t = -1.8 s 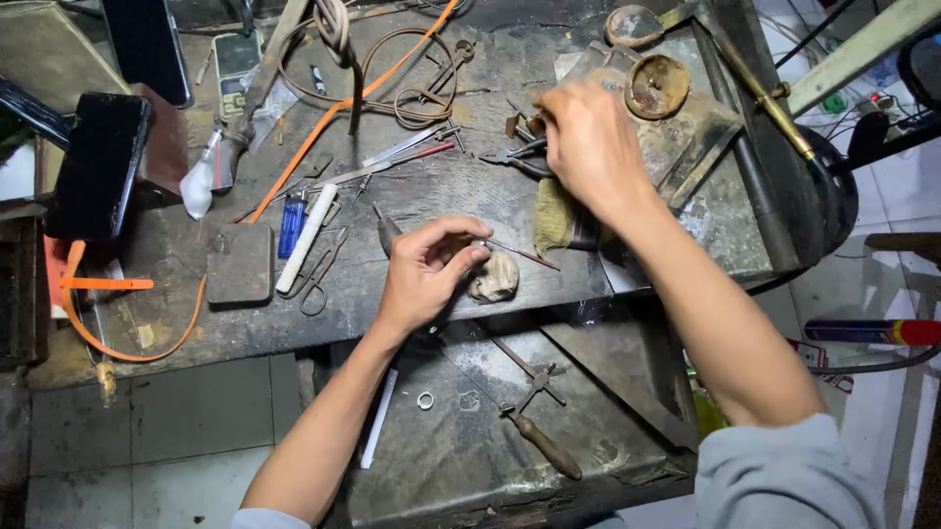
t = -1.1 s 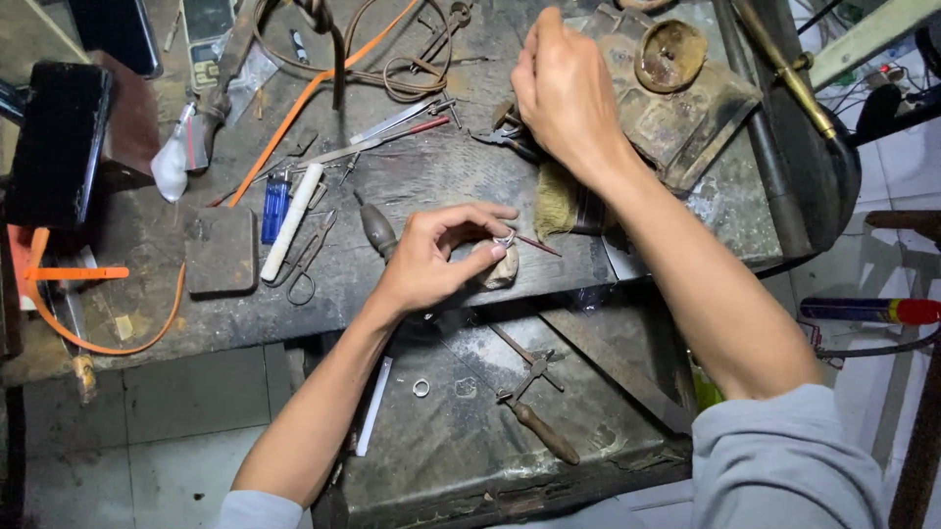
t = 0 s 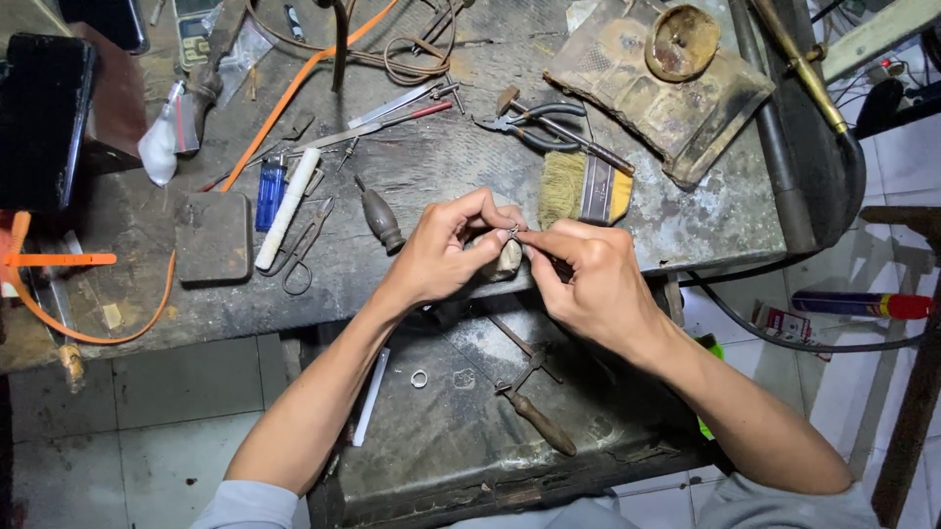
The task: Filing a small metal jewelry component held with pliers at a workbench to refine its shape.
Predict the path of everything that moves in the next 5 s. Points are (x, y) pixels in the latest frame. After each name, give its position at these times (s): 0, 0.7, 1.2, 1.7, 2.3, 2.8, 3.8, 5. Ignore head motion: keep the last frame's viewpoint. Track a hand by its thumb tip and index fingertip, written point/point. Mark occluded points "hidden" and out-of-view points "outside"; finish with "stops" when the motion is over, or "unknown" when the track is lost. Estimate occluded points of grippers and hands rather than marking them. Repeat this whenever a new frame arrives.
right hand: (534, 249)/(516, 242) (531, 245)/(520, 245) (528, 247)/(528, 254) (527, 253)/(532, 261) (527, 259)/(530, 271) (526, 246)/(530, 257) (534, 245)/(515, 237) (525, 242)/(539, 256)

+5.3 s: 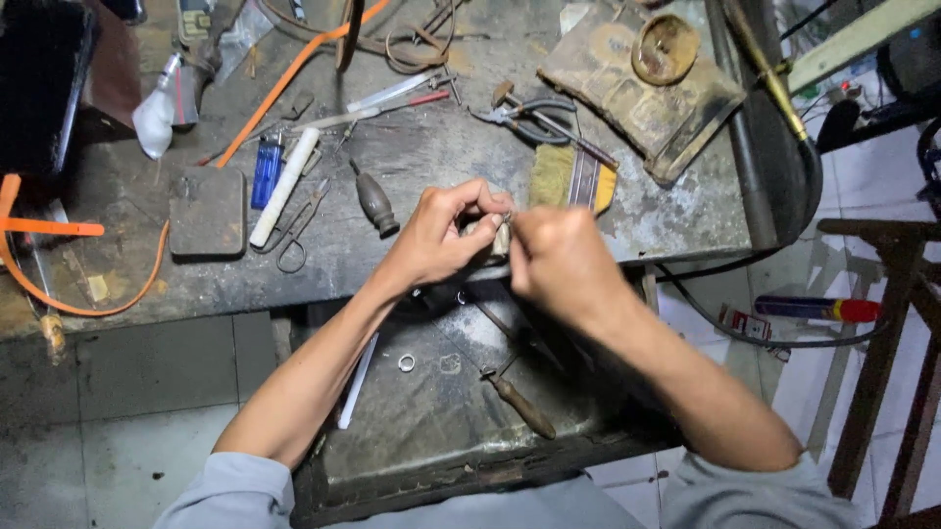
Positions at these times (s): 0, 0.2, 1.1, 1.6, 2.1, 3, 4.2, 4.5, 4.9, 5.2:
left hand: (497, 222)/(498, 218) (497, 221)/(499, 215) (499, 212)/(519, 205) (514, 218)/(523, 185) (499, 219)/(507, 209) stops
right hand: (516, 241)/(521, 253) (516, 235)/(521, 247) (544, 230)/(537, 215) (532, 233)/(514, 220) (527, 231)/(512, 227) (525, 234)/(509, 227) (523, 231)/(516, 228) (522, 228)/(516, 227) (522, 237)/(521, 246) (524, 239)/(520, 250)

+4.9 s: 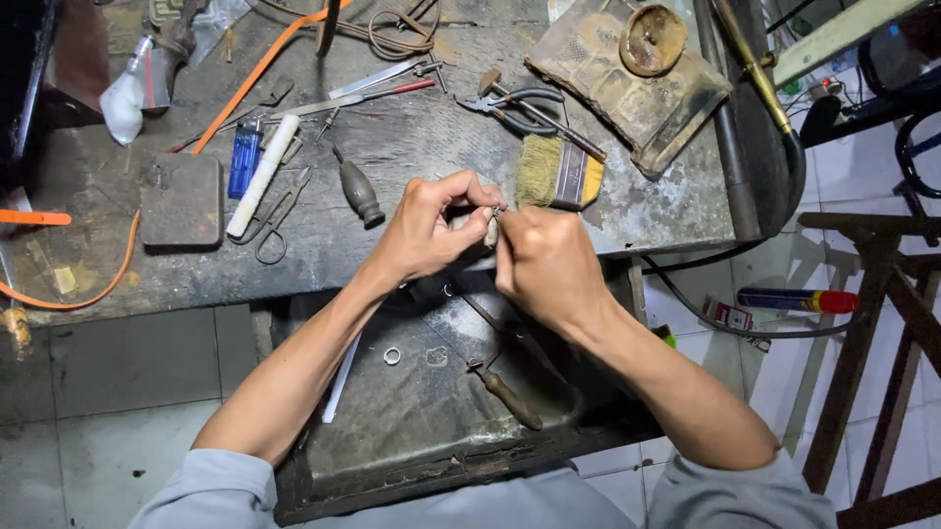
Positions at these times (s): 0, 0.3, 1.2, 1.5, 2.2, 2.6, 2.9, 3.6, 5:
small silver ring with setting: (496, 212) (494, 212) (492, 211) (492, 211) (495, 210) (495, 210) (495, 211) (489, 213) (464, 195)
graver with round wooden handle: hidden hidden (526, 229) (526, 228) (517, 225) (517, 223) (526, 224) hidden (511, 63)
left hand: (487, 213)/(491, 205) (487, 214)/(492, 205) (488, 212)/(491, 205) (487, 214)/(491, 207) (486, 212)/(490, 207) (488, 213)/(491, 207) (488, 212)/(492, 206) (489, 214)/(490, 208) (476, 205)/(468, 182)
right hand: (508, 230)/(507, 239) (510, 232)/(506, 243) (510, 224)/(496, 216) (509, 221)/(494, 213) (510, 227)/(504, 229) (509, 230)/(509, 237) (508, 223)/(503, 230) (507, 224)/(507, 237) (540, 185)/(530, 173)

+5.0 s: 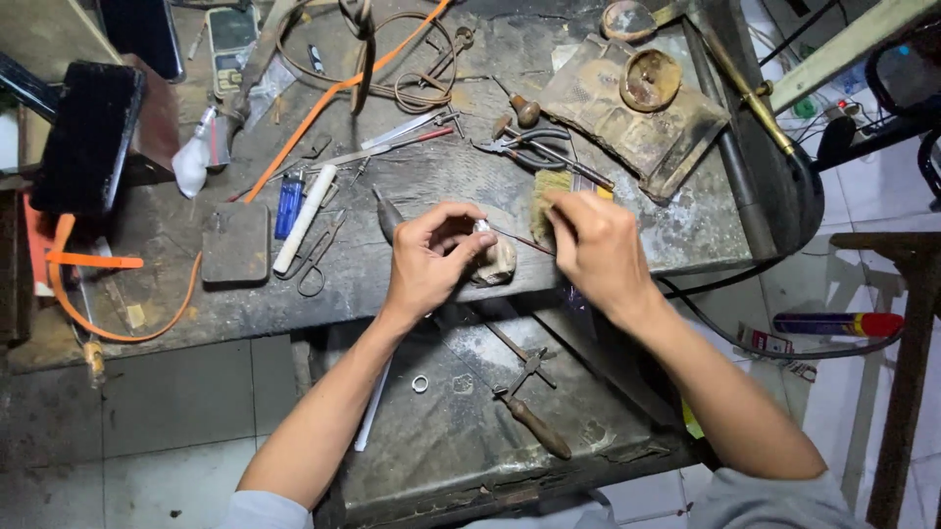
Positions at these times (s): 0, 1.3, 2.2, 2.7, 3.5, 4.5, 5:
small silver ring with setting: (482, 226) (489, 235) (496, 234) (507, 247) (505, 259) stops
flat file with red handle: (382, 150) (467, 152) (547, 288) (538, 293) (516, 293) (517, 251) (512, 261)
left hand: (494, 236)/(486, 215) (498, 248)/(485, 204) (494, 243)/(496, 213) (511, 254)/(501, 246) (498, 264)/(501, 259) (502, 260)/(497, 267) (500, 261)/(495, 267)
right hand: (553, 215)/(543, 205) (517, 180)/(500, 163) (563, 322)/(553, 293) (550, 328)/(540, 300) (513, 336)/(514, 301) (512, 298)/(513, 262) (507, 311)/(507, 274)

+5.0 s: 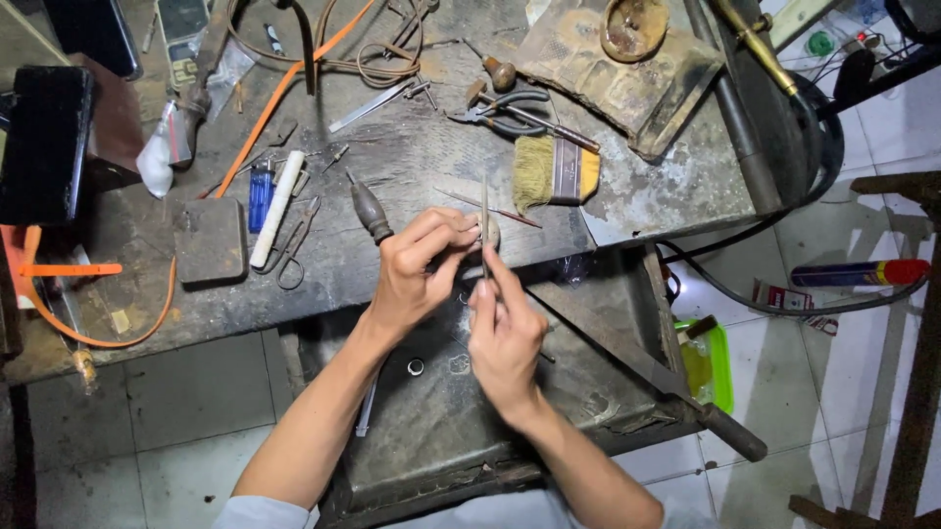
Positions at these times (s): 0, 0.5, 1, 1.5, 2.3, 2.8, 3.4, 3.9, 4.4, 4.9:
flat file with red handle: (485, 235) (483, 269) (480, 278) (482, 275) (482, 280) (481, 281) (480, 212) (480, 189) (489, 185) (519, 227)
left hand: (477, 236)/(472, 243) (476, 236)/(471, 246) (465, 236)/(464, 244) (474, 239)/(470, 250) (466, 235)/(464, 247) (472, 235)/(471, 250) (473, 237)/(473, 248) (462, 224)/(474, 219) (467, 239)/(457, 195) (483, 244)/(478, 224)
right hand: (490, 288)/(487, 249) (481, 314)/(486, 277) (473, 325)/(480, 290) (481, 317)/(485, 279) (478, 329)/(486, 293) (480, 327)/(484, 290) (489, 260)/(481, 227) (475, 244)/(481, 219) (485, 236)/(491, 229) (519, 260)/(528, 223)

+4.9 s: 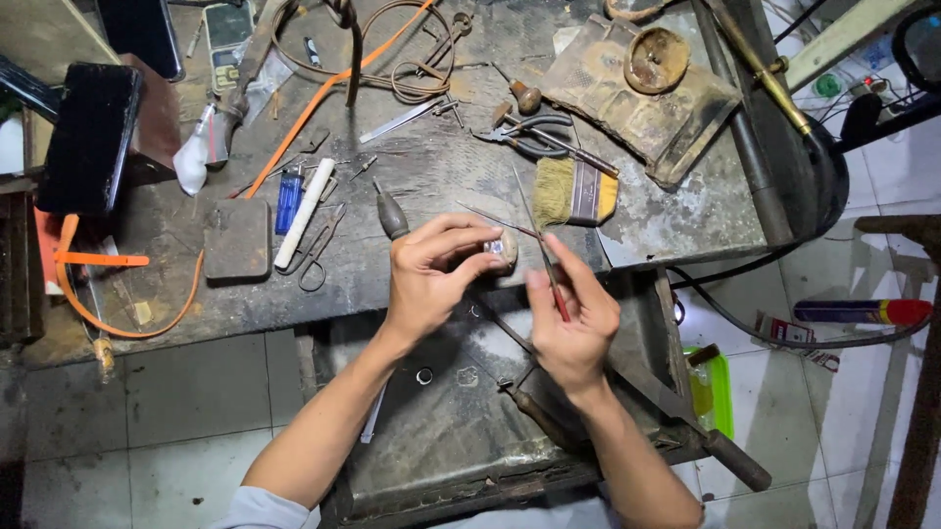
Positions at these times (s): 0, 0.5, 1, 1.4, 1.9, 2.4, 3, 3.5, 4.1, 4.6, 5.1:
flat file with red handle: (540, 242) (513, 295) (507, 282) (504, 239) (506, 242) (502, 279) (506, 242) (506, 230) (504, 259) (500, 289) (501, 289)
right hand: (537, 274)/(549, 239) (515, 340)/(517, 303) (513, 324)/(509, 293) (505, 284)/(501, 256) (506, 284)/(497, 260) (497, 315)/(494, 291) (500, 286)/(496, 263) (506, 271)/(500, 251) (504, 300)/(497, 278) (495, 335)/(493, 312) (494, 333)/(493, 311)

